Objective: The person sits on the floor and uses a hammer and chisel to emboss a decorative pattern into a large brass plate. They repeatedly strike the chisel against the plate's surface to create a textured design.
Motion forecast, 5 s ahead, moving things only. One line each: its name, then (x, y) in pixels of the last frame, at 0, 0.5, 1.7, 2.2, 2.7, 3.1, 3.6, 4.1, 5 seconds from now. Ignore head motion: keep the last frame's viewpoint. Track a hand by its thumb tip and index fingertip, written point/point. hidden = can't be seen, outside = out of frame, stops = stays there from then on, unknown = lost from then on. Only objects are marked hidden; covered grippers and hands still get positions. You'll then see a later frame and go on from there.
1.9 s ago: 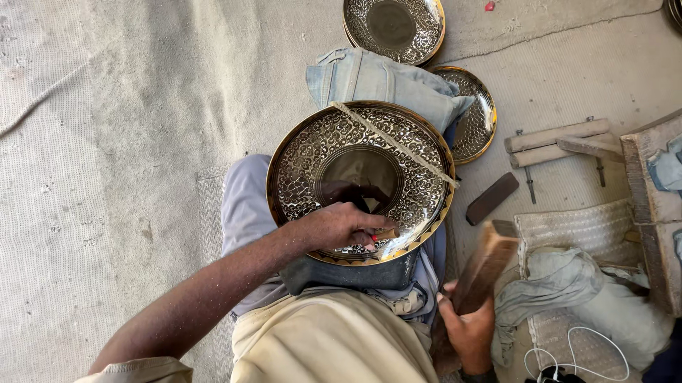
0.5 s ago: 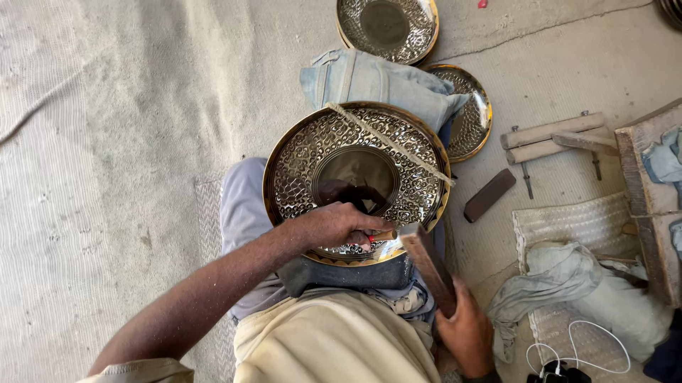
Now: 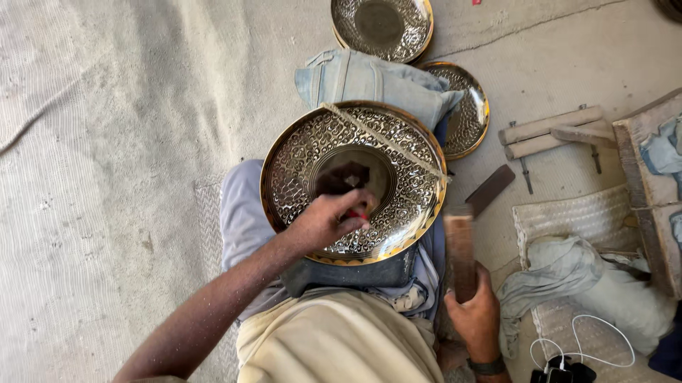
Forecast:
wooden mallet stick: (461, 264) (445, 241) (440, 254) (450, 240) (486, 242) (467, 243) (444, 252) (454, 257) (452, 240)
small chisel with red band: (360, 213) (369, 220) (366, 220) (371, 223) (373, 221) (372, 220) (375, 222) (374, 223) (372, 214)
left hand: (368, 227)/(372, 199) (368, 234)/(378, 205) (362, 232)/(376, 205) (366, 236)/(379, 209) (367, 237)/(381, 208) (368, 234)/(384, 208) (368, 236)/(383, 210) (366, 237)/(384, 214) (369, 228)/(385, 199)
right hand: (448, 292)/(469, 266) (447, 268)/(463, 233) (453, 275)/(465, 241) (448, 271)/(467, 236) (446, 265)/(465, 241) (447, 269)/(467, 236) (449, 273)/(470, 238) (446, 281)/(461, 246) (443, 266)/(462, 239)

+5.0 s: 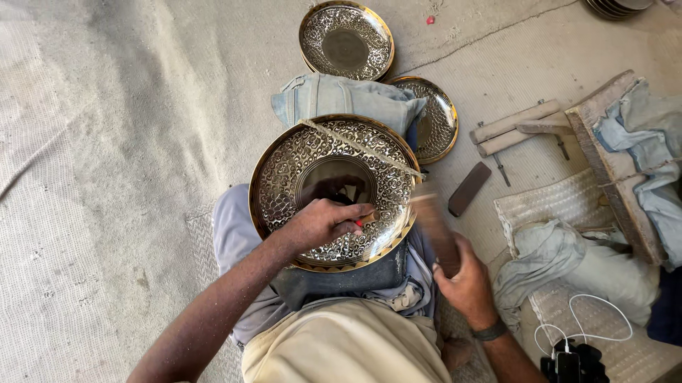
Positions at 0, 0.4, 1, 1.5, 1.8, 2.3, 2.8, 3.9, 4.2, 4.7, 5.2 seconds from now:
wooden mallet stick: (441, 239) (438, 241) (470, 241) (434, 243) (451, 233) (427, 244) (427, 230) (424, 242) (462, 230) (416, 243) (445, 235)
small chisel with red band: (363, 220) (363, 218) (361, 219) (359, 218) (359, 218) (360, 221) (352, 218) (354, 222) (353, 219) stops
left hand: (362, 234)/(374, 205) (360, 233)/(374, 206) (360, 232)/(373, 204) (356, 233)/(369, 204) (355, 232)/(369, 203) (353, 233)/(368, 209) (351, 232)/(364, 204) (350, 234)/(363, 211) (350, 232)/(362, 205) (346, 235)/(361, 209) (343, 234)/(360, 211)
right hand: (436, 265)/(450, 238) (436, 270)/(451, 239) (440, 264)/(461, 242) (431, 270)/(441, 241) (434, 265)/(448, 235) (436, 267)/(452, 234) (434, 268)/(446, 230) (435, 265)/(450, 230) (433, 258)/(453, 235) (423, 269)/(433, 242) (427, 268)/(444, 233)

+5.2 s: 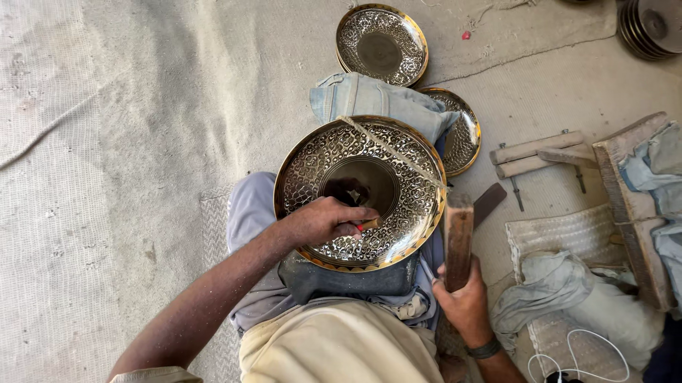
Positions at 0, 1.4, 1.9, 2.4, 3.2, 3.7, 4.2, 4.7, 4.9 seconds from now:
wooden mallet stick: (458, 251) (446, 253) (425, 261) (422, 247) (408, 230) (428, 247) (411, 238) (420, 242) (419, 219)
small chisel with red band: (367, 224) (362, 224) (360, 228) (357, 223) (338, 224) (338, 226) (336, 222) (336, 224) (310, 226)
left hand: (359, 237)/(378, 215) (355, 237)/(371, 214) (352, 238)/(370, 215) (352, 234)/(363, 214) (343, 238)/(337, 215) (342, 238)/(340, 216) (339, 235)/(339, 213) (338, 233)/(335, 214) (322, 235)/(310, 219)
right hand: (436, 281)/(458, 249) (432, 276)/(448, 249) (430, 281)/(446, 248) (429, 279)/(443, 248) (426, 257)/(430, 215) (427, 260)/(429, 219) (431, 268)/(430, 224) (427, 258)/(433, 219) (422, 252)/(431, 207)

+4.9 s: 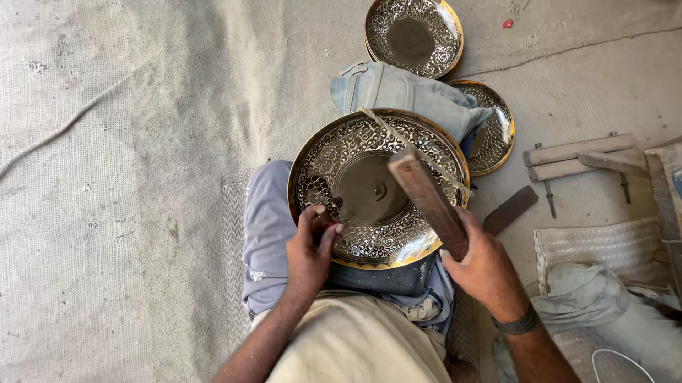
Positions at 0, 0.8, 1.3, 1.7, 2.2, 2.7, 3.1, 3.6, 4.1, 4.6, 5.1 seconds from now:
wooden mallet stick: (439, 215) (409, 205) (409, 212) (411, 200) (496, 287) hidden hidden hidden hidden (482, 309) (505, 260)
small chisel with red band: (323, 216) (327, 218) (331, 220) (329, 219) (259, 183) (358, 113) (347, 94) (320, 112) (294, 137) (401, 212) (404, 211)
large embossed brass plate: (378, 188) (378, 188) (378, 188) (378, 188) (378, 188) (389, 194) (394, 191) stops
thin beige rope: (417, 150) (417, 150) (417, 150) (417, 150) (417, 150) (435, 157) (436, 154) (415, 173) (425, 146) stops
left hand: (335, 226)/(323, 209) (340, 231)/(326, 212) (342, 231)/(330, 214) (339, 231)/(327, 211) (269, 188)/(245, 172) (350, 127)/(354, 104) (350, 111)/(355, 93) (326, 124)/(330, 105) (294, 154)/(293, 125) (401, 226)/(410, 196) (401, 224)/(413, 196)
right hand: (439, 250)/(452, 203) (447, 230)/(421, 189) (437, 229)/(419, 182) (425, 225)/(422, 173) (470, 310)/(497, 295) (489, 249)/(515, 233) (534, 245)/(525, 237) (487, 209)/(491, 197) (501, 252)/(519, 240) (466, 311)/(477, 289) (480, 271)/(499, 244)

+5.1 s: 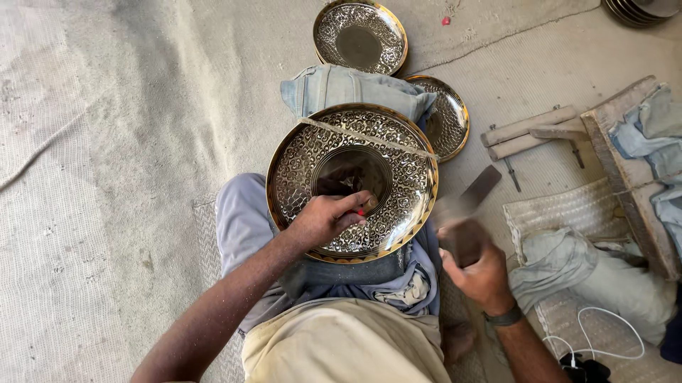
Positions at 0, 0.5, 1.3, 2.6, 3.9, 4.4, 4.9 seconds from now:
wooden mallet stick: (462, 240) (438, 215) (441, 227) (465, 150) (466, 215) (456, 223) (427, 236)
small chisel with red band: (364, 207) (364, 209) (368, 212) (332, 200) (359, 206) (359, 210) (360, 215)
left hand: (363, 221)/(370, 193) (364, 225)/(371, 196) (363, 226)/(375, 197) (343, 211)/(337, 183) (357, 224)/(365, 195) stops
right hand: (443, 254)/(456, 227) (446, 246)/(451, 206) (448, 251)/(463, 215) (432, 191)/(466, 163) (442, 251)/(454, 225) (435, 254)/(446, 229) (434, 257)/(447, 231)

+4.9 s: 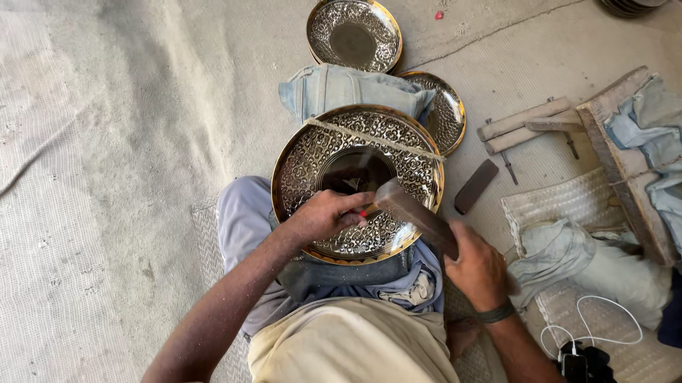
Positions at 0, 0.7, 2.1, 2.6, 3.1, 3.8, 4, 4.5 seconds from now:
wooden mallet stick: (435, 230) (465, 212) (452, 262) (478, 253) (484, 253) (425, 208) (412, 208) (416, 214)
small chisel with red band: (369, 211) (364, 209) (380, 232) (382, 231) (381, 234) (347, 231) stops
left hand: (365, 224)/(375, 194) (363, 224)/(370, 196) (372, 243)/(390, 218) (376, 245)/(394, 219) (375, 245)/(394, 220) (356, 245)/(344, 221) stops
right hand: (443, 250)/(455, 224) (449, 242)/(465, 212) (450, 279)/(464, 249) (453, 274)/(464, 261) (454, 278)/(468, 265) (434, 236)/(437, 194) (443, 231)/(429, 192) (446, 237)/(430, 195)

